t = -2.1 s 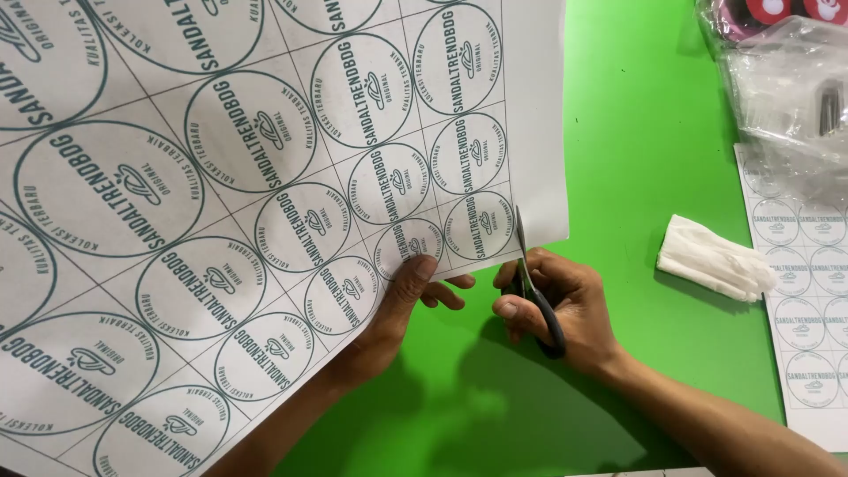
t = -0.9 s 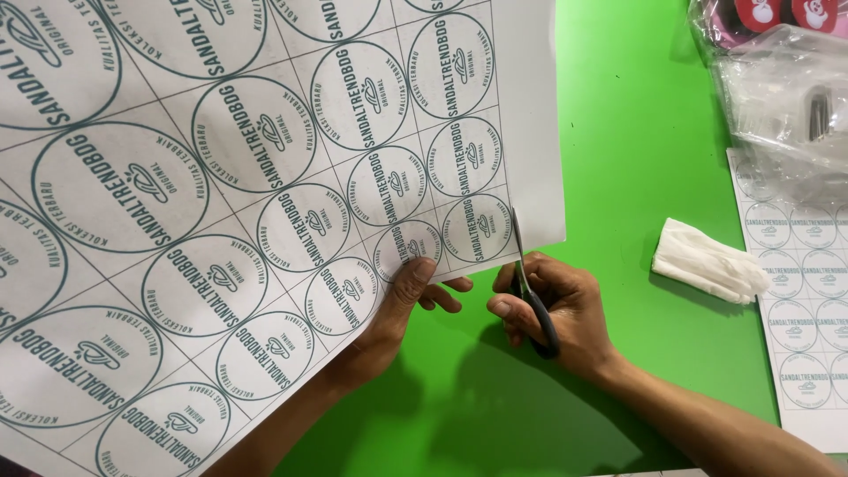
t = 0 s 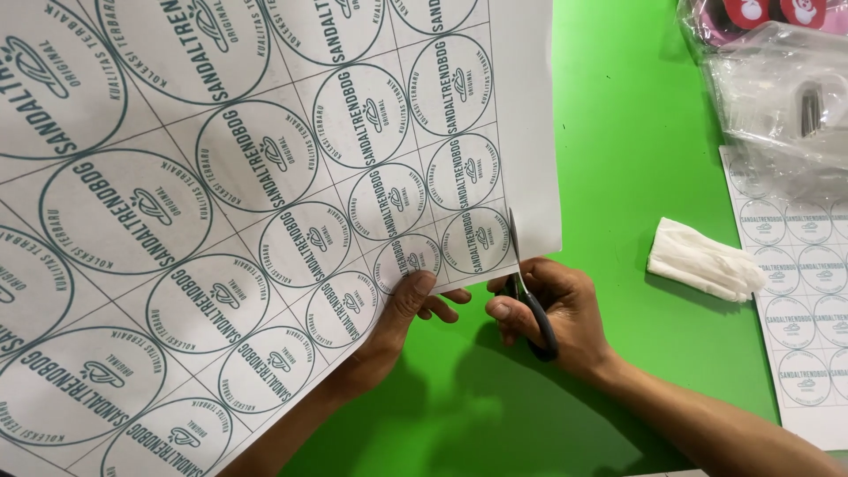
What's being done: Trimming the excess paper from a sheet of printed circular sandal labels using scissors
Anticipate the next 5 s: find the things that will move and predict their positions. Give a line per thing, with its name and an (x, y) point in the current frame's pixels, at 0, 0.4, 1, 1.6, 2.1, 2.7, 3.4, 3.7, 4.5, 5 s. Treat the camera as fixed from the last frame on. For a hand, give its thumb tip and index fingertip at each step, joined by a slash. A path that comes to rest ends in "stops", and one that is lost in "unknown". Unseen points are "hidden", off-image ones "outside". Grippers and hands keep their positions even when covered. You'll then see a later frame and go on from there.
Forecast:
black-handled scissors: (523, 290) (523, 290) (524, 285) (520, 285) (524, 286) (527, 286) (516, 283) (516, 280) (515, 274) (514, 273)
left hand: (422, 263)/(458, 278) (421, 265)/(458, 276) (426, 268)/(459, 273) (420, 270)/(454, 267) (414, 254)/(451, 250) (424, 269)/(454, 263) (415, 276)/(453, 274) stops
right hand: (490, 306)/(495, 289) (488, 304)/(494, 293) (490, 303)/(497, 292) (487, 304)/(494, 293) (489, 305)/(493, 287) (492, 302)/(492, 290) (482, 296)/(488, 287) stops

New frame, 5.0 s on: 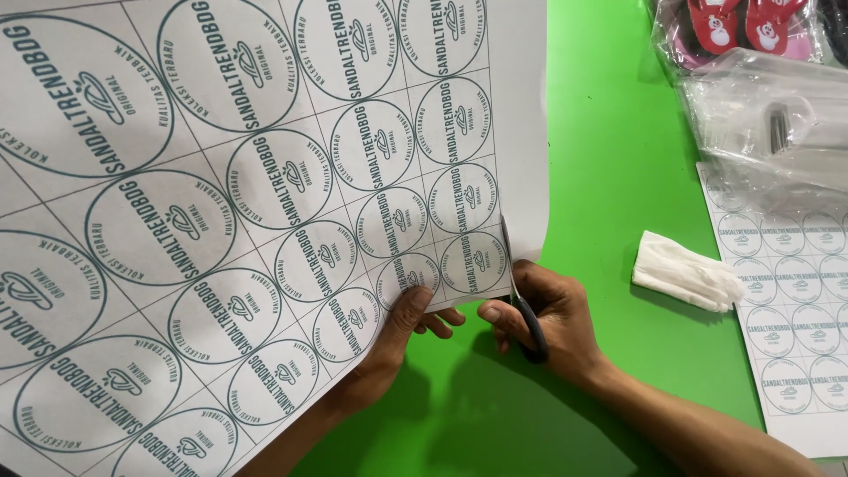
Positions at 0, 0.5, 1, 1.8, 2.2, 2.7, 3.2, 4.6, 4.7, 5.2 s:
sheet of printed circular labels: (294, 232) (293, 232) (295, 242) (292, 239) (294, 235) (319, 229) (347, 256) (329, 234) (328, 233) (324, 241)
black-handled scissors: (515, 294) (515, 293) (516, 288) (514, 286) (516, 283) (528, 284) (529, 280) (530, 274) stops
left hand: (422, 290)/(457, 293) (423, 287)/(454, 281) (425, 297)/(455, 293) (424, 295)/(452, 288) (426, 294)/(452, 315) (437, 286)/(439, 330) (453, 305)/(463, 326) (448, 295)/(442, 336) (447, 296)/(451, 329) (450, 299)/(439, 347)
right hand: (484, 310)/(496, 307) (484, 309)/(497, 308) (485, 302)/(485, 290) (481, 301)/(489, 296) (483, 298)/(491, 291) (492, 295)/(503, 290) (489, 291)/(503, 284) (495, 287)/(506, 289) (495, 286)/(504, 286) (499, 284)/(503, 274)

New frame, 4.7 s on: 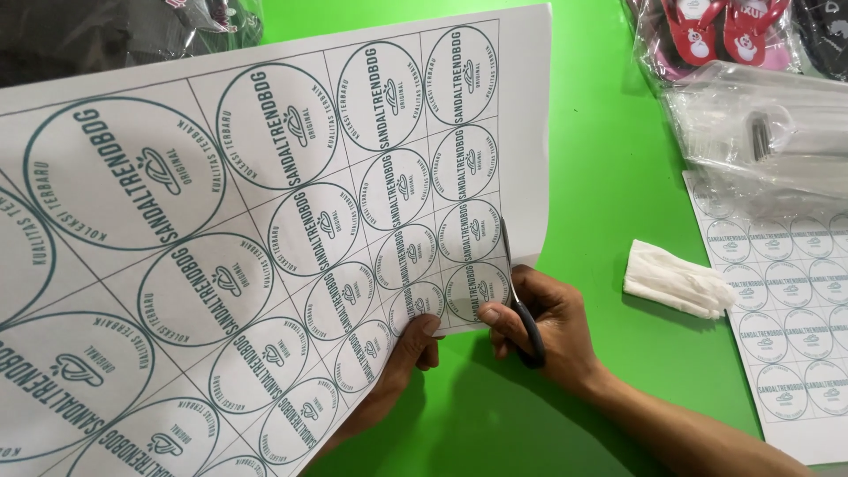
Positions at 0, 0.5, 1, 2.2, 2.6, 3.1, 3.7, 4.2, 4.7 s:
sheet of printed circular labels: (307, 260) (305, 270) (306, 273) (313, 287) (323, 288) (260, 295) (244, 297) (263, 300) (282, 276)
black-handled scissors: (514, 297) (514, 292) (515, 292) (530, 295) (542, 288) (526, 295) (509, 292) stops
left hand: (433, 320)/(436, 352) (437, 325)/(426, 372) (438, 326)/(434, 359) (450, 326)/(440, 374) (458, 318)/(451, 364) (445, 333)/(446, 367) (430, 331)/(425, 373) (431, 334)/(421, 382) (432, 333)/(421, 379)
right hand: (483, 311)/(489, 309) (486, 309)/(487, 297) (487, 308)/(485, 292) (499, 311)/(508, 308) (512, 305)/(509, 293) (494, 313)/(504, 310) (479, 310)/(478, 298) (479, 309)/(475, 291) (479, 305)/(518, 306)

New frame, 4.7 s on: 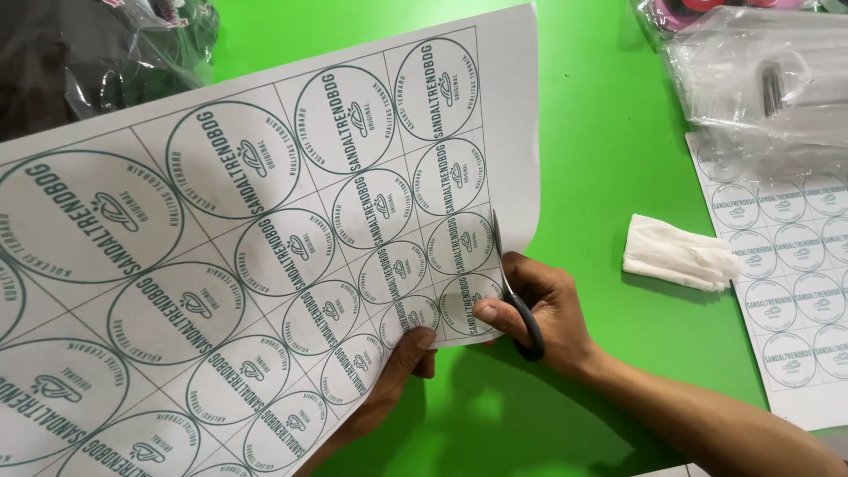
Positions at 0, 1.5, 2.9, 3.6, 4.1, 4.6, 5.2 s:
sheet of printed circular labels: (294, 276) (282, 281) (294, 280) (304, 284) stops
left hand: (432, 331)/(423, 375) (429, 339)/(426, 380) (431, 334)/(429, 374) (438, 338)/(439, 366) (445, 342)/(434, 372) stops
right hand: (479, 305)/(520, 307) (477, 309)/(490, 301) (481, 305)/(496, 301) (488, 303)/(492, 293) (490, 301)/(491, 288) (487, 299)/(493, 292) (485, 298)/(508, 303)

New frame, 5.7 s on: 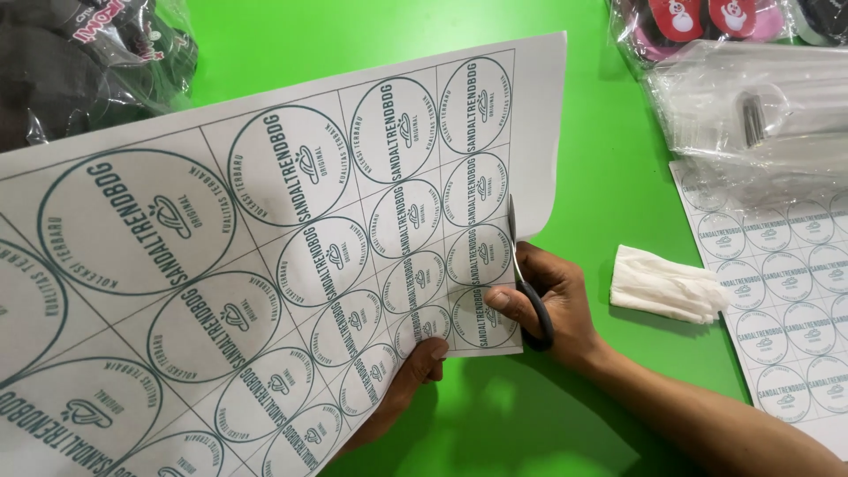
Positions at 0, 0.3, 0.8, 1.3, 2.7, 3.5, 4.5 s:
sheet of printed circular labels: (307, 286) (330, 287) (319, 291) (314, 283) (306, 291) (325, 284) (310, 286)
black-handled scissors: (519, 277) (537, 278) (525, 276) (522, 271) (519, 267) (534, 277) (523, 274)
left hand: (443, 343)/(421, 366) (463, 344)/(440, 368) (451, 350)/(437, 359) (451, 338)/(427, 375) (441, 352)/(439, 360) (446, 425)/(454, 401) (441, 349)/(435, 361)
right hand: (490, 292)/(487, 276) (506, 293)/(501, 274) (495, 291)/(499, 284) (490, 288)/(497, 283) (490, 280)/(492, 274) (497, 282)/(505, 282) (492, 284)/(500, 285)

